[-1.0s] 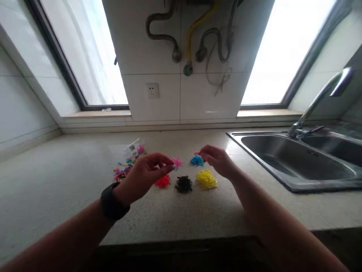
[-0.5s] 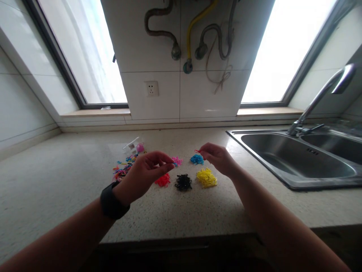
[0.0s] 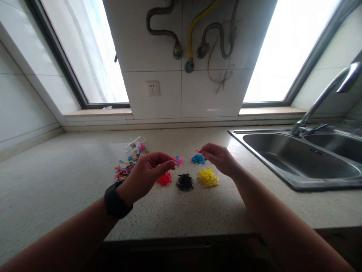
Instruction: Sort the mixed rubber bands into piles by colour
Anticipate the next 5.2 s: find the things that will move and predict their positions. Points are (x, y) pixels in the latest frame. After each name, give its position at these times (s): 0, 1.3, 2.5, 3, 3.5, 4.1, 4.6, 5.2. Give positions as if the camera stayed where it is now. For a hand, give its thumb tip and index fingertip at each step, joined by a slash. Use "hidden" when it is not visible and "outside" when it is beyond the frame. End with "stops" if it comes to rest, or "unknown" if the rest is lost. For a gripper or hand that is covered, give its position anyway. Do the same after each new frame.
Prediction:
red rubber band: (199, 151) (168, 172) hidden hidden hidden hidden hidden hidden
blue rubber band: (177, 159) (164, 145) (170, 155) (188, 148) (199, 149) (201, 159) hidden hidden
left hand: (175, 162)/(174, 164) (162, 149)/(162, 151) (166, 154)/(167, 161) (187, 144)/(186, 151) (199, 149)/(198, 150) (203, 160)/(199, 160) (190, 156)/(188, 156) (114, 135)/(122, 141)
right hand: (201, 153)/(201, 155) (172, 172)/(170, 173) (202, 151)/(200, 151) (206, 149)/(203, 149) (206, 149)/(204, 149) (207, 149)/(204, 150) (206, 149)/(204, 150) (208, 143)/(206, 141)

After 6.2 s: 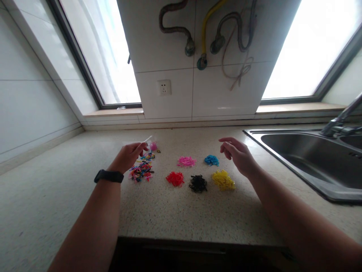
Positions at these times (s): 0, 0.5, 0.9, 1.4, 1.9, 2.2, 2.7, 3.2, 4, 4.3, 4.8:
left hand: (145, 145)/(147, 152) (148, 151)/(148, 155) (151, 166)/(153, 164) (153, 160)/(152, 159) (150, 155)/(149, 156) (143, 159)/(142, 161) (144, 156)/(143, 157) (149, 155)/(149, 156) (171, 158)/(169, 157) stops
right hand: (224, 143)/(220, 142) (222, 144)/(219, 143) (220, 146)/(216, 144) (218, 147)/(214, 146) (216, 149)/(214, 148) (214, 152)/(211, 150) (213, 153)/(210, 151) (213, 153)/(210, 151) (211, 156)/(208, 154) stops

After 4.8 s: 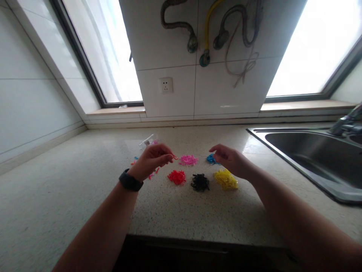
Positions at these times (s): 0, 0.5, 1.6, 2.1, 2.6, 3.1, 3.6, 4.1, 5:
red rubber band: (175, 157) (176, 157) (175, 170) hidden hidden hidden hidden hidden hidden
red rubber band: (157, 170) (157, 170) (157, 170) (157, 170) (157, 170) (157, 170) (159, 171) (197, 156) (202, 157)
left hand: (173, 157)/(172, 157) (174, 160)/(172, 158) (175, 168)/(174, 169) (151, 142)/(152, 148) (139, 136)/(145, 145) (139, 136)/(145, 146) (140, 137)/(145, 146) (145, 139)/(149, 149) (149, 141)/(151, 151)
right hand: (213, 156)/(210, 154) (213, 156)/(209, 154) (212, 158)/(209, 156) (210, 160)/(207, 159) (187, 154)/(184, 152) (162, 166)/(160, 166) (163, 168)/(163, 168) (201, 159)/(201, 159) (207, 162)/(208, 161)

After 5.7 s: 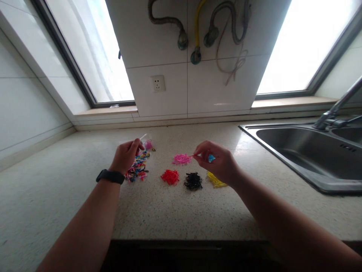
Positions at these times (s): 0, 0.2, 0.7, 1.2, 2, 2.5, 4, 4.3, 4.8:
red rubber band: (192, 156) (191, 156) (186, 160) (171, 178) hidden hidden hidden hidden hidden
black rubber band: hidden hidden hidden hidden hidden hidden (152, 159) (157, 154) (167, 152)
left hand: (139, 141)/(143, 150) (139, 140)/(143, 150) (139, 141)/(143, 150) (141, 141)/(145, 151) (143, 142)/(146, 151) (136, 140)/(141, 146) (149, 159)/(149, 159) (153, 154)/(153, 155) (163, 154)/(163, 154)
right hand: (195, 158)/(197, 156) (196, 158)/(196, 157) (189, 162)/(189, 161) (176, 178)/(178, 182) (177, 175)/(180, 178) (197, 157)/(195, 158) (201, 154)/(199, 154) stops

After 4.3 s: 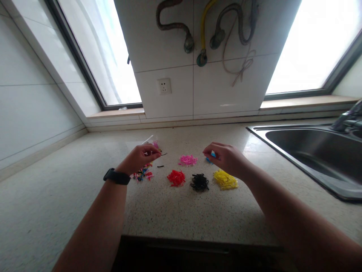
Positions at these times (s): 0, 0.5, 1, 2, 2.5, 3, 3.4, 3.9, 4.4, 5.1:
black rubber band: (164, 155) (174, 153) (178, 153) (181, 160) (184, 161) (185, 157) (189, 162) (195, 168) (201, 175) hidden
left hand: (160, 155)/(160, 156) (170, 155)/(169, 155) (175, 157)/(173, 157) (177, 161)/(176, 159) (181, 163)/(180, 162) (179, 159)/(179, 161) (183, 162)/(183, 164) (191, 165)/(188, 169) (201, 175)/(198, 175) (195, 179)/(195, 177)

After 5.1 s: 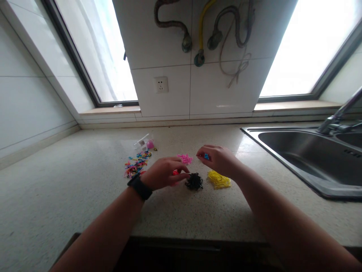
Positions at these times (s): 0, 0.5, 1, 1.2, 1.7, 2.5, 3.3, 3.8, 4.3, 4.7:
black rubber band: (155, 165) (155, 165) (155, 165) (155, 165) (156, 165) (202, 152) (201, 153) (203, 152) stops
left hand: (189, 178)/(190, 176) (140, 139)/(144, 143) (139, 138)/(143, 144) (139, 139)/(143, 144) (140, 139)/(144, 145) (145, 142)/(147, 148) stops
right hand: (200, 158)/(198, 158) (194, 157)/(192, 156) (166, 162)/(165, 160) (160, 163)/(160, 162) (161, 162)/(162, 163) (203, 155)/(201, 156) (202, 157)/(200, 159) (204, 155)/(201, 158) stops

